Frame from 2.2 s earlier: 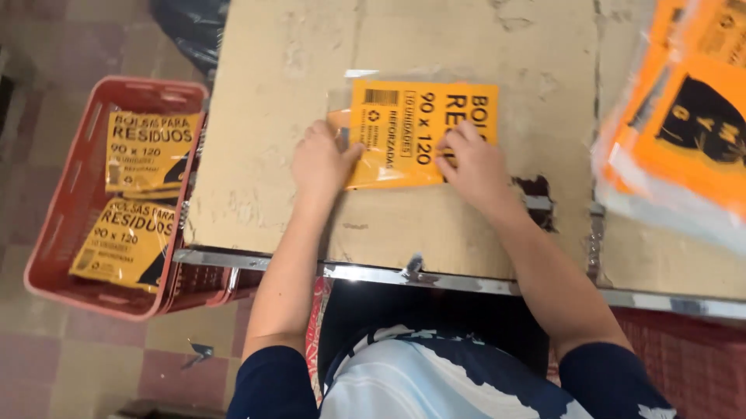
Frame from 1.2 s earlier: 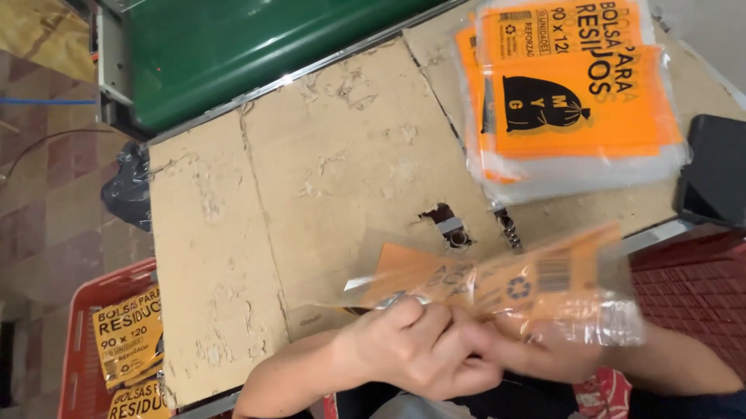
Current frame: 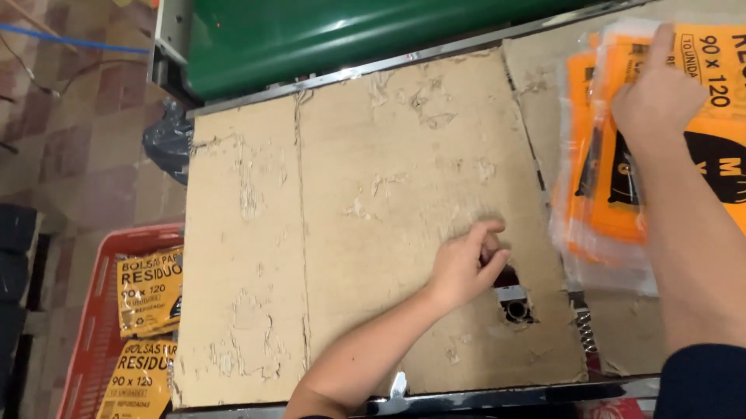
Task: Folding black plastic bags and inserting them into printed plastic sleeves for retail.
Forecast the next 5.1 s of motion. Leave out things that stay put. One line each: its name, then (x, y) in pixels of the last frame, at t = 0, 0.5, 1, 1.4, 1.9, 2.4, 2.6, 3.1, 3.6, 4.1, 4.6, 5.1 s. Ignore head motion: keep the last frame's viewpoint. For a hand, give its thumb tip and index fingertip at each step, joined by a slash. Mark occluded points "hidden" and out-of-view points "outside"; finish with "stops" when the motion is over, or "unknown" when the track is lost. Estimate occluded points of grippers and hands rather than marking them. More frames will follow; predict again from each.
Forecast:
orange printed plastic sleeve: (688, 134) (668, 122) (678, 118) (689, 113) stops
bunch of black plastic bags: hidden hidden hidden outside (346, 41) (313, 238) (334, 332) (349, 236) (348, 200) (342, 248) (356, 282) (375, 240)
left hand: (502, 251)/(500, 229) (493, 250)/(494, 232) (486, 232)/(487, 217) (352, 81)/(364, 87) (300, 100)/(310, 102) (213, 362)/(226, 342) (192, 413)/(191, 405) (34, 79)/(41, 26) (201, 312)/(191, 332) (176, 343)/(184, 360) (356, 391)/(335, 350) (360, 233)/(351, 197)
right hand: (638, 80)/(672, 24) (676, 116)/(674, 92) unknown

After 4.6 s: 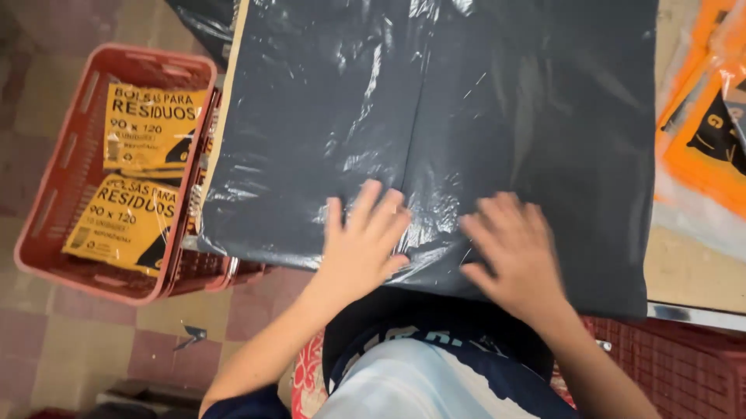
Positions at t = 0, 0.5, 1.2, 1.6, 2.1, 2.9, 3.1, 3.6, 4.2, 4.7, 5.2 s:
bunch of black plastic bags: (431, 140) (447, 113) (419, 104) (425, 110) (451, 139) (426, 148) (431, 153) (450, 128) (431, 129) (432, 124) (434, 122)
left hand: (398, 244)/(386, 203) (431, 103)/(434, 61) (476, 43)/outside (475, 43)/outside (381, 36)/(357, 35) (412, 19)/outside (378, 45)/(374, 3) outside (239, 186)/(233, 167) (388, 108)/(380, 68) (348, 113)/(320, 62)
right hand: (478, 254)/(489, 209) (446, 132)/(461, 83) outside outside (660, 38)/(670, 31) (459, 36)/(470, 3) (476, 64)/(497, 12) outside (617, 210)/(602, 202) (468, 117)/(486, 88) (509, 103)/(548, 64)

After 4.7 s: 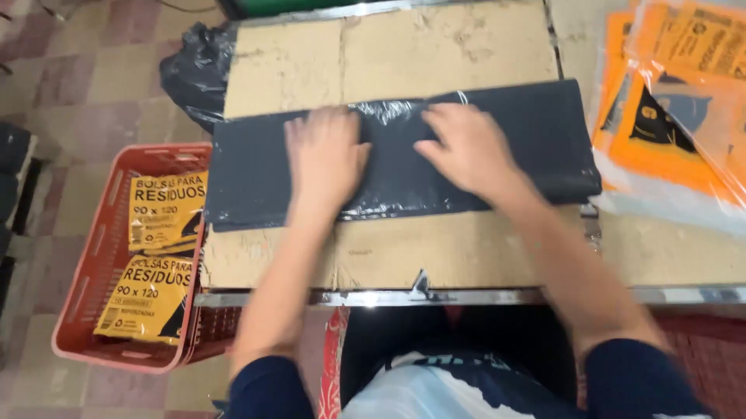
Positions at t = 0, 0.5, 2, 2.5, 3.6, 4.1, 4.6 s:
orange printed plastic sleeve: (694, 76) (694, 76) (694, 76) (694, 76) (607, 85) (381, 57) (377, 70)
bunch of black plastic bags: (399, 157) (405, 156) (470, 197) (490, 204) (493, 212) (492, 208) (568, 253)
left hand: (357, 150)/(344, 121) (327, 162)/(298, 126) (387, 192)/(376, 210) (498, 137)/(486, 128) (574, 78)/(572, 81) (376, 145)/(379, 137) (353, 146)/(357, 144)
right hand: (424, 145)/(435, 120) (463, 128)/(488, 91) (486, 280)/(470, 260) (562, 175)/(596, 119) (546, 173)/(568, 185) (552, 174)/(546, 171) (644, 291)/(651, 283)

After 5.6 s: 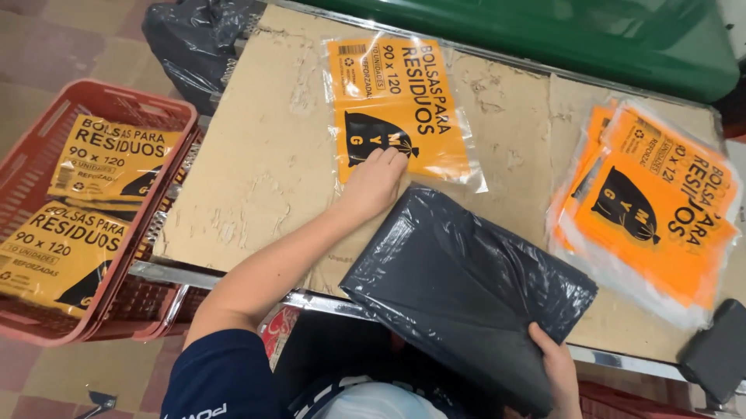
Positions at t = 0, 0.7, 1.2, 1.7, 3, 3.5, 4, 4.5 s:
orange printed plastic sleeve: (396, 111) (385, 116) (373, 116) (368, 119) (402, 142) (400, 156) (346, 176) outside
bunch of black plastic bags: (469, 285) (389, 249) (398, 246) (397, 242) (404, 227) hidden hidden hidden
left hand: (398, 172)/(399, 171) (318, 195)/(320, 181) (318, 212)/(324, 188) (309, 217)/(320, 191) (331, 226)/(337, 196) (362, 195)/(334, 175) (285, 217)/(290, 195) outside
right hand: (536, 322)/(533, 316) (475, 344)/(464, 354) (455, 174)/(456, 185) (447, 175)/(454, 189) (476, 228)/(474, 238) (450, 189)/(462, 182) (414, 211)/(413, 187) (422, 206)/(414, 188)

